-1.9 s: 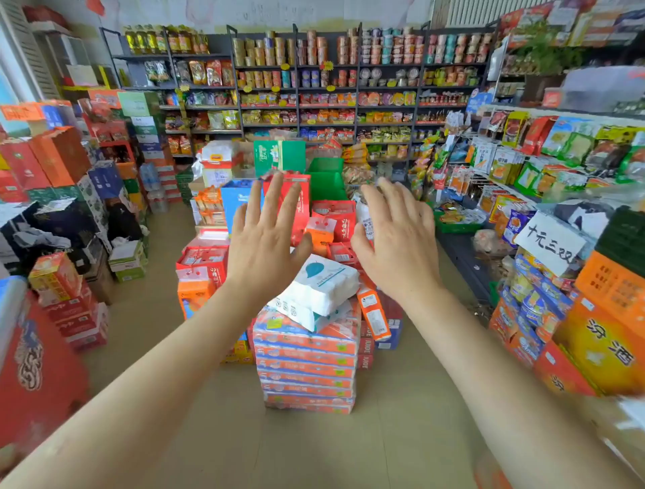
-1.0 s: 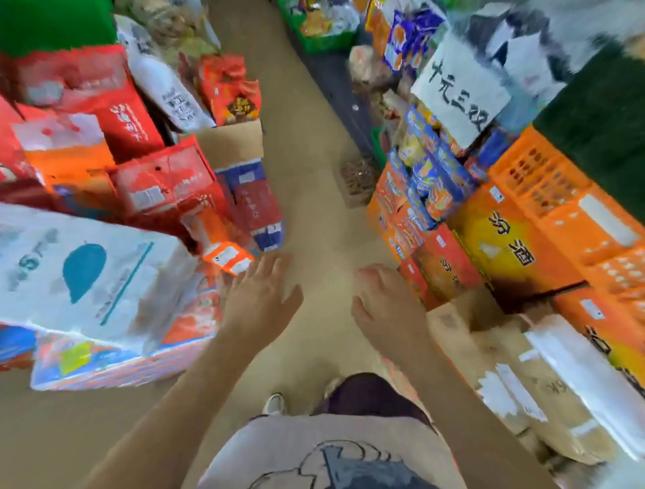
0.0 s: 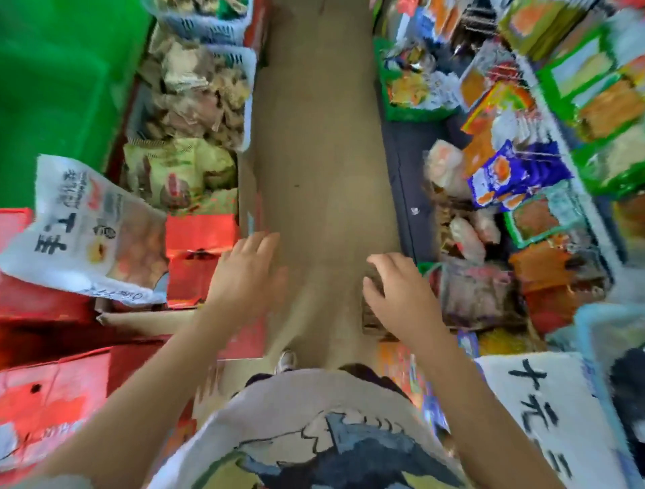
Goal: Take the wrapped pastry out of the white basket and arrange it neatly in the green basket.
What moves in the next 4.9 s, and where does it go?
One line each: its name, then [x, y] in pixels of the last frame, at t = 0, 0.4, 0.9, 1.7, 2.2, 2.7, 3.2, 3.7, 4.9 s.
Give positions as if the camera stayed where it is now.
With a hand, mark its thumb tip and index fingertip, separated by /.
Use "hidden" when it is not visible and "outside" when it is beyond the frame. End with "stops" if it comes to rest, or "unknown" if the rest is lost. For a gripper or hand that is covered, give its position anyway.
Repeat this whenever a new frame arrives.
stack of wrapped round pastries: [185, 67] [185, 67] [185, 67] [184, 61] [182, 58] [160, 8] outside [81, 22] outside
left hand: [281, 269]/[272, 243] [249, 155]/[231, 142] [222, 82]/[198, 72] [202, 62]/[163, 63] [194, 44]/[168, 70] outside/[156, 40] outside [59, 14]/[48, 40] [9, 170]/outside
right hand: [369, 281]/[372, 266] [347, 131]/[346, 125] [285, 51]/[279, 52] [201, 56]/[202, 66] [189, 43]/[192, 45] outside outside [76, 3]/[65, 22] outside

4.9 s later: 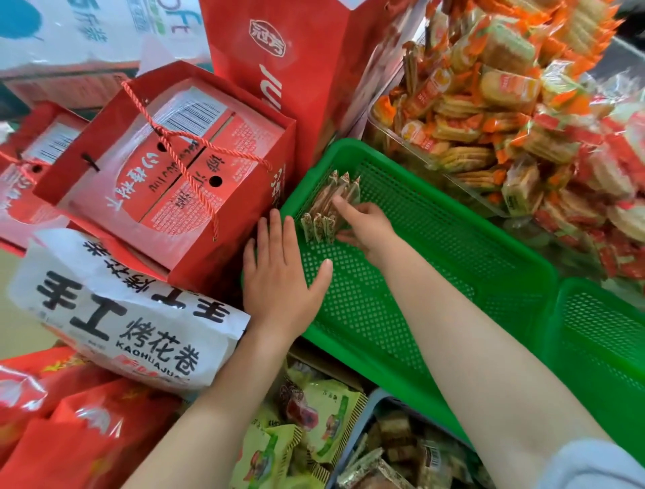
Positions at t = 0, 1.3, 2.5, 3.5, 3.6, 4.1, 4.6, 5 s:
stack of wrapped round pastries: hidden outside outside outside outside outside [465, 464] [415, 349]
left hand: [323, 258]/[281, 218] outside/[365, 485] outside/[402, 450] outside outside outside/[446, 435] outside/[474, 434] [409, 330]/[385, 316]
right hand: [333, 197]/[346, 211] outside outside outside outside outside/[489, 484] [569, 484]/[502, 457] [421, 355]/[415, 343]

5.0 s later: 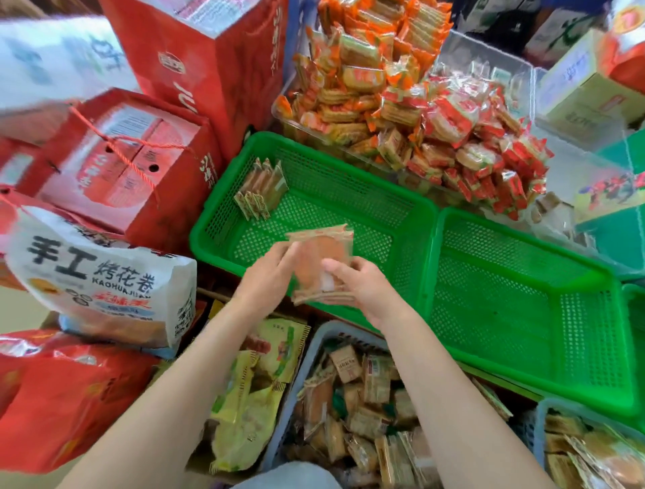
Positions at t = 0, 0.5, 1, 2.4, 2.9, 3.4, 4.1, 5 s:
stack of wrapped round pastries: [321, 264] [288, 196] [288, 205] stops
pair of wrapped square cakes: hidden hidden hidden [349, 423] [343, 414] [462, 380] [485, 271] [446, 247]
left hand: [302, 241]/[300, 249] [263, 277]/[252, 262] [264, 274]/[252, 260] [358, 396]/[363, 396] [346, 390]/[350, 390] [472, 384]/[458, 365] [437, 309]/[428, 270] [435, 307]/[430, 270]
right hand: [317, 259]/[326, 264] [276, 189]/[300, 199] [300, 225]/[303, 223] [432, 407]/[423, 410] [411, 392]/[431, 386] [464, 383]/[470, 363] [471, 276]/[482, 277] [436, 256]/[455, 260]

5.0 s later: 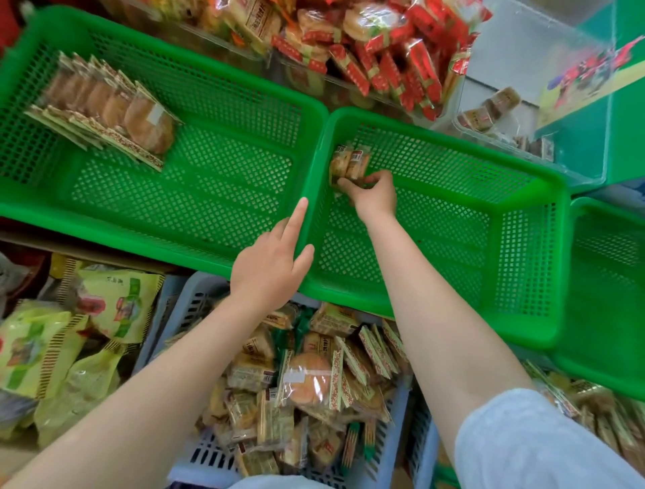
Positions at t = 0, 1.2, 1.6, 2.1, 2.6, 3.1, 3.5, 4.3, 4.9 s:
pair of wrapped square cakes: hidden [244, 361] [228, 354] [274, 358] [367, 270] [388, 182] [381, 174] stops
left hand: [314, 242]/[304, 194] [185, 390]/[191, 360] [193, 376]/[198, 352] [267, 324]/[283, 317] [322, 227]/[322, 229] [316, 240]/[315, 189] [313, 241]/[314, 191] [292, 368]/[296, 363] [311, 381]/[321, 384]
right hand: [339, 178]/[365, 182] [236, 389]/[269, 328] [210, 381]/[250, 337] [253, 398]/[300, 315] [356, 278]/[385, 254] [377, 167]/[412, 176] [375, 173]/[395, 173] [358, 370]/[395, 341] [382, 364]/[394, 340]

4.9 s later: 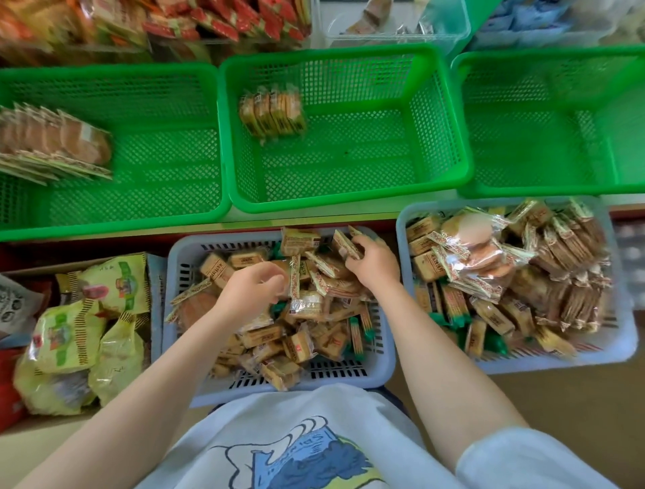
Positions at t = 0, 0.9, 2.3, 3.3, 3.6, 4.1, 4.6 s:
stack of wrapped round pastries: [348, 252] [357, 233] [110, 182] [106, 138] stops
pair of wrapped square cakes: hidden hidden hidden hidden hidden [240, 318] [191, 318]
left hand: [280, 274]/[290, 276] [348, 235]/[341, 231] [35, 156]/[79, 169] [48, 202]/[58, 216] [72, 223]/[91, 223] [177, 323]/[172, 324] [190, 319]/[192, 305]
right hand: [348, 257]/[354, 237] [379, 226]/[378, 216] [48, 182]/[83, 172] [59, 148]/[75, 143] [151, 229]/[147, 234] [225, 329]/[254, 294] [206, 306]/[209, 302]

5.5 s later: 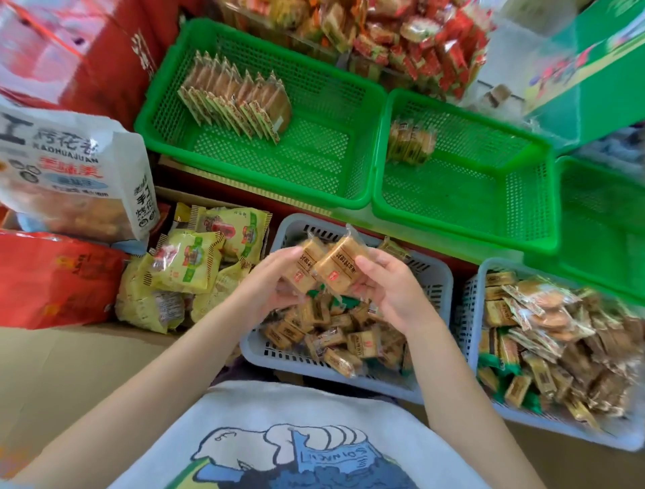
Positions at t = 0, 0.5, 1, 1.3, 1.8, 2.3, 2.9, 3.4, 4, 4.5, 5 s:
pair of wrapped square cakes: [326, 264] [447, 220] [476, 155] [445, 148] stops
stack of wrapped round pastries: [414, 290] [414, 290] [414, 290] [414, 290] [414, 290] [405, 287] [438, 292] [361, 229] [307, 117] [293, 114] [293, 114]
left hand: [305, 251]/[310, 252] [434, 211]/[433, 210] [410, 194]/[383, 165] [406, 196]/[383, 172] [410, 192]/[388, 167] [383, 286]/[384, 281] [410, 251]/[416, 261] [358, 192]/[349, 201] [270, 166]/[257, 182] [270, 168]/[260, 173] [247, 281]/[248, 267]
right hand: [357, 259]/[349, 251] [453, 221]/[426, 221] [466, 152]/[482, 160] [428, 159]/[456, 156] [448, 177]/[458, 166] [397, 300]/[411, 269] [451, 267]/[441, 269] [373, 221]/[367, 220] [295, 108]/[310, 116] [307, 137]/[298, 147] [269, 286]/[300, 258]

